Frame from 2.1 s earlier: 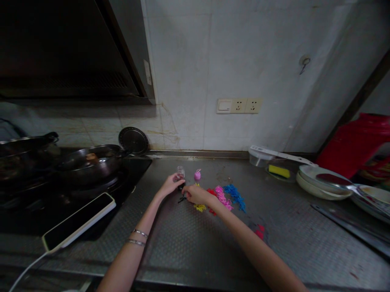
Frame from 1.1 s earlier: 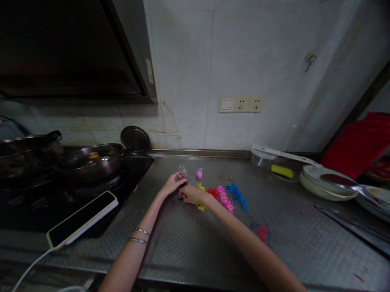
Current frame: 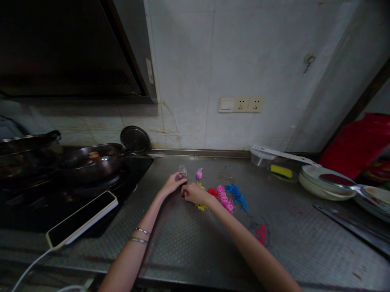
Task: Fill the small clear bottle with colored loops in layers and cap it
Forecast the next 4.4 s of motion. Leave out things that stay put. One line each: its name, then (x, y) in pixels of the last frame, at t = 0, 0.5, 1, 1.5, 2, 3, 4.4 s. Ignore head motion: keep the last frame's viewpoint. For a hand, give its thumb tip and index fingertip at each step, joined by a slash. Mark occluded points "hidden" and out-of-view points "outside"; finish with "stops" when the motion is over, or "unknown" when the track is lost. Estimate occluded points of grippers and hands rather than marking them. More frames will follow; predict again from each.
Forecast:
bunch of black loops: (183, 195) (183, 196) (185, 193) (186, 164) (184, 168) hidden hidden
right hand: (188, 195)/(182, 194) (186, 199)/(181, 194) (189, 196)/(183, 193) (192, 166)/(186, 163) (187, 166)/(181, 165) (202, 191)/(201, 188) (200, 186)/(200, 185)

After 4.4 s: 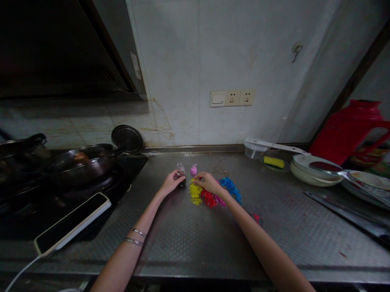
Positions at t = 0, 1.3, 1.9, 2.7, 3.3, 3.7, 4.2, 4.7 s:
pinch of yellow loops: (193, 181) (181, 162) (180, 164) hidden hidden hidden hidden hidden
right hand: (194, 182)/(194, 180) (184, 162)/(182, 163) (184, 163)/(178, 163) (189, 163)/(182, 163) (205, 187)/(201, 188) (201, 186)/(196, 186) (200, 178)/(194, 179) (198, 178)/(193, 179)

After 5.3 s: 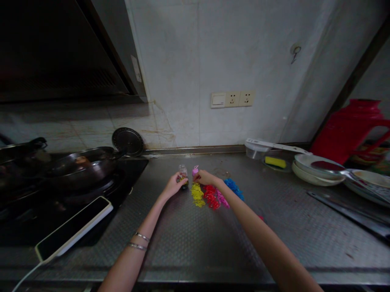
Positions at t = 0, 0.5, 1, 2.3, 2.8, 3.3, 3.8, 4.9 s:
pinch of yellow loops: hidden (194, 186) (193, 187) (185, 160) (182, 165) hidden hidden hidden
right hand: (198, 181)/(193, 182) (196, 187)/(192, 185) (197, 187)/(192, 187) (187, 163)/(184, 162) (185, 164)/(180, 166) (185, 164)/(178, 166) (197, 176)/(190, 168) (198, 192)/(195, 194)

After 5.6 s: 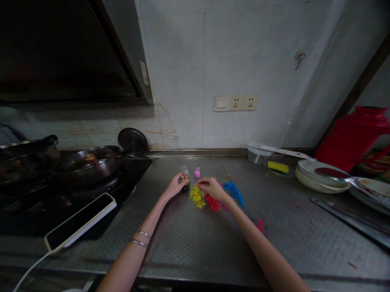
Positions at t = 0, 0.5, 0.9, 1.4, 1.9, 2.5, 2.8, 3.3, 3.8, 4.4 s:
pinch of yellow loops: (196, 186) (188, 163) (184, 167) hidden hidden hidden hidden hidden hidden hidden
pinch of yellow loops: hidden hidden hidden hidden hidden (196, 192) (194, 189) (192, 168) (185, 166) hidden
right hand: (197, 186)/(195, 185) (188, 163)/(186, 163) (186, 166)/(181, 167) (189, 164)/(181, 164) (195, 189)/(195, 183) (196, 194)/(196, 192) (195, 190)/(194, 189) (193, 171)/(192, 171) (187, 168)/(186, 167) (188, 167)/(185, 165)

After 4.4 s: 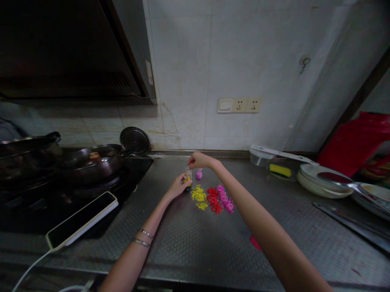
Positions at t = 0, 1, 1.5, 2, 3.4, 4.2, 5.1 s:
pinch of yellow loops: hidden hidden (198, 191) (197, 190) (197, 166) (188, 167) hidden
right hand: (191, 168)/(188, 166) (198, 197)/(200, 191) (200, 192)/(198, 192) (199, 188)/(198, 188) (198, 167)/(197, 167) (191, 166)/(188, 167) (202, 171)/(198, 170)

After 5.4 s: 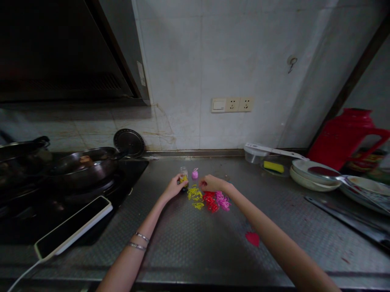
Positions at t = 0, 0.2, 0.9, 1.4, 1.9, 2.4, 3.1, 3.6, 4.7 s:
pinch of yellow loops: (198, 205) (198, 205) (198, 205) (198, 206) (197, 202) (196, 200) (184, 167) (183, 171) hidden
right hand: (205, 187)/(200, 189) (204, 190)/(198, 190) (202, 206)/(202, 200) (201, 210)/(201, 203) (201, 201)/(200, 203) (200, 200)/(197, 202) (187, 166)/(185, 167) (185, 167)/(181, 169) (198, 182)/(189, 180)

